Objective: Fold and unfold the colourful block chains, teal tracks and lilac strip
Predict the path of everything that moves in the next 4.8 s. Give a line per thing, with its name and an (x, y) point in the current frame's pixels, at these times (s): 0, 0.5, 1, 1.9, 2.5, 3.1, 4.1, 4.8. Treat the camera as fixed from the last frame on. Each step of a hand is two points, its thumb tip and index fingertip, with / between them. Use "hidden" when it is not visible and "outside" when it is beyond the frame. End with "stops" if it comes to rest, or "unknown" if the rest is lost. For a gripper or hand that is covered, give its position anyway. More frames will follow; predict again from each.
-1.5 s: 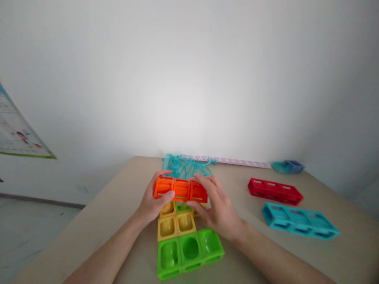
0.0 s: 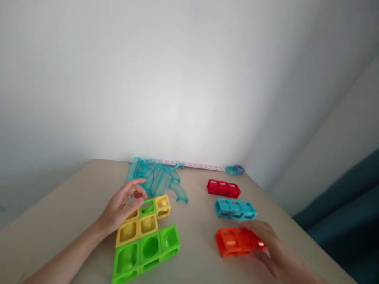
orange block chain: (240, 241) (227, 220) stops
left hand: (142, 198)/(145, 182) (142, 198)/(145, 184) (142, 197)/(146, 183) (141, 197)/(146, 184) (142, 197)/(146, 184) (142, 197)/(146, 185) (142, 203)/(149, 191) (149, 210)/(150, 213)
right hand: (252, 246)/(241, 227) (227, 197)/(225, 184) (220, 194)/(220, 182) (219, 188)/(220, 176) (225, 197)/(225, 186) (232, 215)/(231, 195) (232, 213)/(223, 198) (168, 215)/(167, 209)

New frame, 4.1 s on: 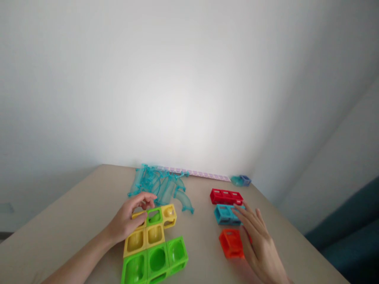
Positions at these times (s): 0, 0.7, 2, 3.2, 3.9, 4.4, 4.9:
yellow cube block: (139, 219) (139, 219) (139, 219) (151, 211) (149, 212) (152, 199) (162, 214)
yellow cube block: (169, 215) (173, 222) (176, 239) (178, 234) (176, 241) (174, 244) (175, 244)
green cube block: (155, 217) (155, 217) (155, 217) (155, 217) (165, 216) (158, 224) (158, 224)
left hand: (149, 211)/(156, 199) (156, 218)/(156, 221) (155, 218)/(155, 222) (153, 210)/(152, 213) (152, 210)/(149, 217) (146, 195)/(145, 202) (156, 213)/(155, 219)
right hand: (240, 227)/(230, 210) (174, 225)/(173, 218) (177, 222)/(177, 229) (169, 234)/(169, 208) (169, 228)/(161, 231) (168, 230)/(163, 239) (172, 227)/(175, 236)

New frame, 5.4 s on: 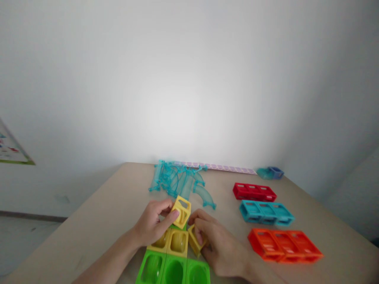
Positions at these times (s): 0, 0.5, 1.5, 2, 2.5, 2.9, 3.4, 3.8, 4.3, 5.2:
yellow cube block: (181, 212) (177, 197) (168, 194) (170, 195) (176, 199) (176, 202) (169, 192) (171, 194) (172, 196) (168, 189)
yellow cube block: (197, 240) (200, 226) (187, 221) (185, 222) (196, 207) (193, 207) (183, 205) (185, 206) (183, 212) (180, 201)
yellow cube block: (178, 243) (178, 243) (178, 243) (178, 243) (178, 243) (178, 243) (178, 243) (179, 238) (179, 240) (197, 217)
left hand: (178, 213)/(170, 222) (172, 201)/(174, 208) (165, 187)/(170, 187) (164, 187)/(173, 188) (179, 213)/(181, 215) (181, 219)/(184, 211) (174, 204)/(173, 210) (180, 205)/(170, 217) (174, 206)/(178, 206) (172, 199)/(175, 196)
right hand: (205, 249)/(204, 244) (198, 222)/(204, 222) (190, 237)/(197, 233) (187, 243)/(193, 236) (196, 214)/(202, 209) (194, 219)/(195, 212) (196, 230)/(189, 221) (196, 253)/(178, 240) (188, 248)/(188, 246) (200, 212)/(205, 213)

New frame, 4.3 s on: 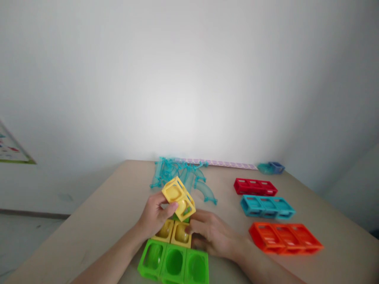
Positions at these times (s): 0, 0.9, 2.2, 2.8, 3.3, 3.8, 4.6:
yellow cube block: (174, 192) (170, 186) (178, 200) (178, 197) (179, 188) (179, 191) (183, 195)
yellow cube block: (185, 207) (182, 197) (170, 220) (171, 219) (180, 205) (181, 210) (184, 217)
yellow cube block: (182, 234) (199, 212) (200, 200) (199, 197) (196, 200) (197, 204) (201, 195)
left hand: (176, 202)/(180, 202) (174, 195)/(177, 192) (174, 191)/(177, 191) (174, 187)/(171, 190) (176, 191)/(174, 182) (178, 196)/(178, 187) (183, 207)/(182, 181)
right hand: (190, 242)/(191, 240) (202, 208)/(207, 208) (202, 201)/(204, 210) (207, 197)/(206, 208) (202, 198)/(200, 209) (200, 202)/(202, 203) (210, 199)/(207, 184)

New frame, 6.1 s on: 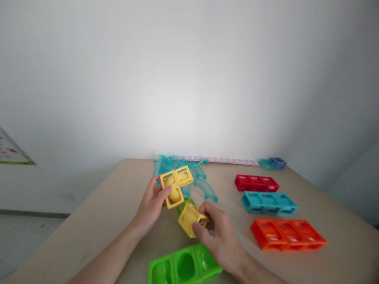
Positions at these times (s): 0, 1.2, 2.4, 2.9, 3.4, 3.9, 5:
yellow cube block: (169, 181) (177, 190) (173, 198) (189, 183) (186, 196) (211, 176) (249, 159)
yellow cube block: (174, 197) (184, 209) (177, 218) (186, 203) (194, 217) (222, 194) (248, 169)
yellow cube block: (184, 176) (193, 183) (192, 197) (207, 186) (203, 188) (226, 166) hidden
yellow cube block: (192, 220) (201, 200) (194, 216) (205, 207) (212, 208) (239, 184) hidden
green cube block: (185, 207) (185, 207) (185, 207) (185, 230) (178, 226) (175, 216) (174, 214)
green three-block chain: (185, 267) (185, 267) (185, 267) (177, 268) (176, 263) (172, 251) (169, 247)
left hand: (171, 185)/(167, 177) (181, 204)/(174, 185) (185, 214)/(175, 187) (190, 234)/(190, 192) (184, 213)/(189, 196) (177, 205)/(186, 207) (175, 205)/(187, 209)
right hand: (193, 222)/(201, 225) (195, 209)/(203, 190) (191, 217)/(192, 196) (202, 198)/(197, 192) (207, 198)/(203, 192) (232, 172)/(228, 168) (246, 160)/(241, 155)

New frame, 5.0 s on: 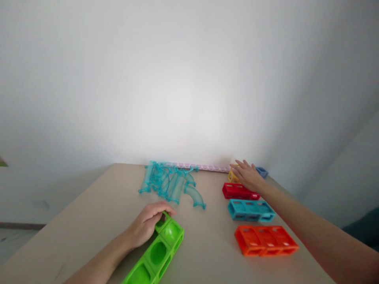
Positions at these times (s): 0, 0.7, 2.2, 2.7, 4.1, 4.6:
green cube block: (163, 222) (163, 223) (167, 213) (169, 213) (168, 210) (168, 218)
green three-block chain: (158, 255) (172, 249) (182, 243) (187, 241) (198, 235) (204, 250)
left hand: (165, 213)/(176, 216) (169, 207)/(171, 208) (169, 202)/(172, 206) (176, 219)/(177, 207) (175, 222)/(175, 205) (172, 224)/(175, 215)
right hand: (233, 169)/(229, 164) (180, 220)/(183, 226) (188, 207)/(190, 214) (187, 205)/(189, 215) (189, 207)/(183, 213) (184, 218)/(176, 216)

